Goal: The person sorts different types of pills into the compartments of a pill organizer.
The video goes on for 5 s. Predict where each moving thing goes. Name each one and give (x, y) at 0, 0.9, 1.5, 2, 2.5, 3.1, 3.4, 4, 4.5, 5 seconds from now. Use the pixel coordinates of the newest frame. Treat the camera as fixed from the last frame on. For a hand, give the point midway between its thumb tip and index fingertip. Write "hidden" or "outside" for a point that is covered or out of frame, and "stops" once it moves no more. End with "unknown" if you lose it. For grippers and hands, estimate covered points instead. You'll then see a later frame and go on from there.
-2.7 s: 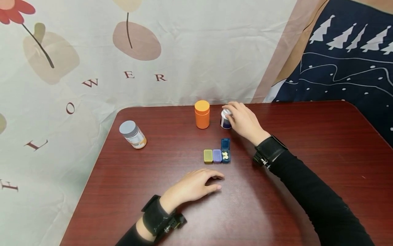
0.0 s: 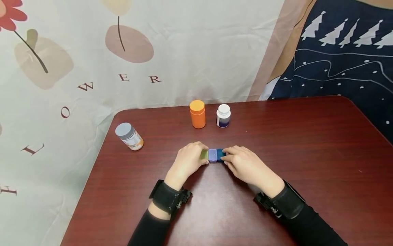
right hand: (225, 162) (224, 163) (224, 161) (220, 159) (213, 157) (213, 157) (211, 150) (212, 137) (202, 111) (194, 107)

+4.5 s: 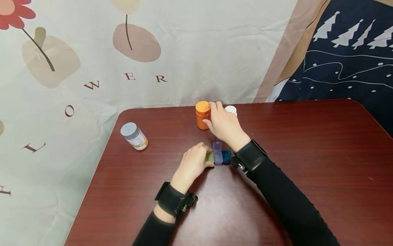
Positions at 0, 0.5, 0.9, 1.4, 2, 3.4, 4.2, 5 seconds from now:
orange pill bottle: (203, 118) (201, 119) (204, 121) (223, 126) (236, 163) (221, 179) stops
orange bottle cap: (203, 107) (200, 107) (203, 110) (224, 115) (238, 153) (222, 173) stops
left hand: (215, 160) (215, 159) (215, 159) (214, 160) (209, 161) (224, 179) stops
right hand: (208, 112) (200, 107) (203, 110) (224, 114) (236, 151) (218, 176) stops

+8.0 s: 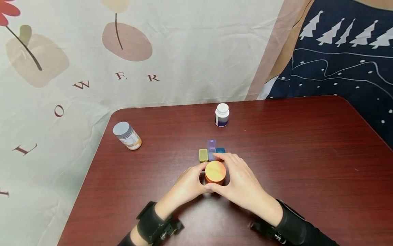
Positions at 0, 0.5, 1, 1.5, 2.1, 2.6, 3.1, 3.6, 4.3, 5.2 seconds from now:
orange bottle cap: (216, 171) (215, 170) (216, 170) (216, 171) (215, 170) (216, 170) (215, 169) (220, 161) (248, 169) (259, 179)
right hand: (211, 172) (212, 176) (214, 173) (212, 172) (213, 176) (214, 172) (214, 173) (215, 167) (248, 176) (267, 191)

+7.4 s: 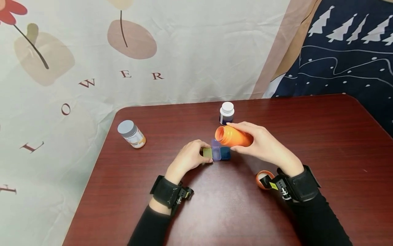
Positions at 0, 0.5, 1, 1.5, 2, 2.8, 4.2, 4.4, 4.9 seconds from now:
orange pill bottle: (233, 137) (232, 147) (230, 150) (229, 150) (233, 147) (222, 177) stops
orange bottle cap: (265, 180) (265, 180) (265, 180) (265, 180) (265, 180) (265, 180) (264, 179) (265, 179) (263, 170)
left hand: (213, 155) (213, 155) (214, 154) (214, 154) (214, 154) (213, 154) (223, 177) (227, 175) (229, 176)
right hand: (231, 138) (231, 150) (228, 151) (228, 151) (232, 149) (221, 178) (261, 184) (263, 185) (260, 174)

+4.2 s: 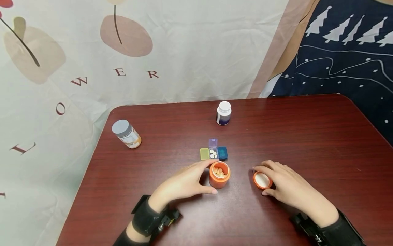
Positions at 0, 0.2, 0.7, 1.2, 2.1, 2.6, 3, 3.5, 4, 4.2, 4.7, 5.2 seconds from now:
orange bottle cap: (263, 180) (263, 180) (262, 172) (242, 155) (221, 168) stops
right hand: (259, 184) (261, 185) (258, 174) (242, 164) (224, 175) (220, 171) (219, 171) (218, 171) (220, 172) (226, 170) (219, 172) (215, 173)

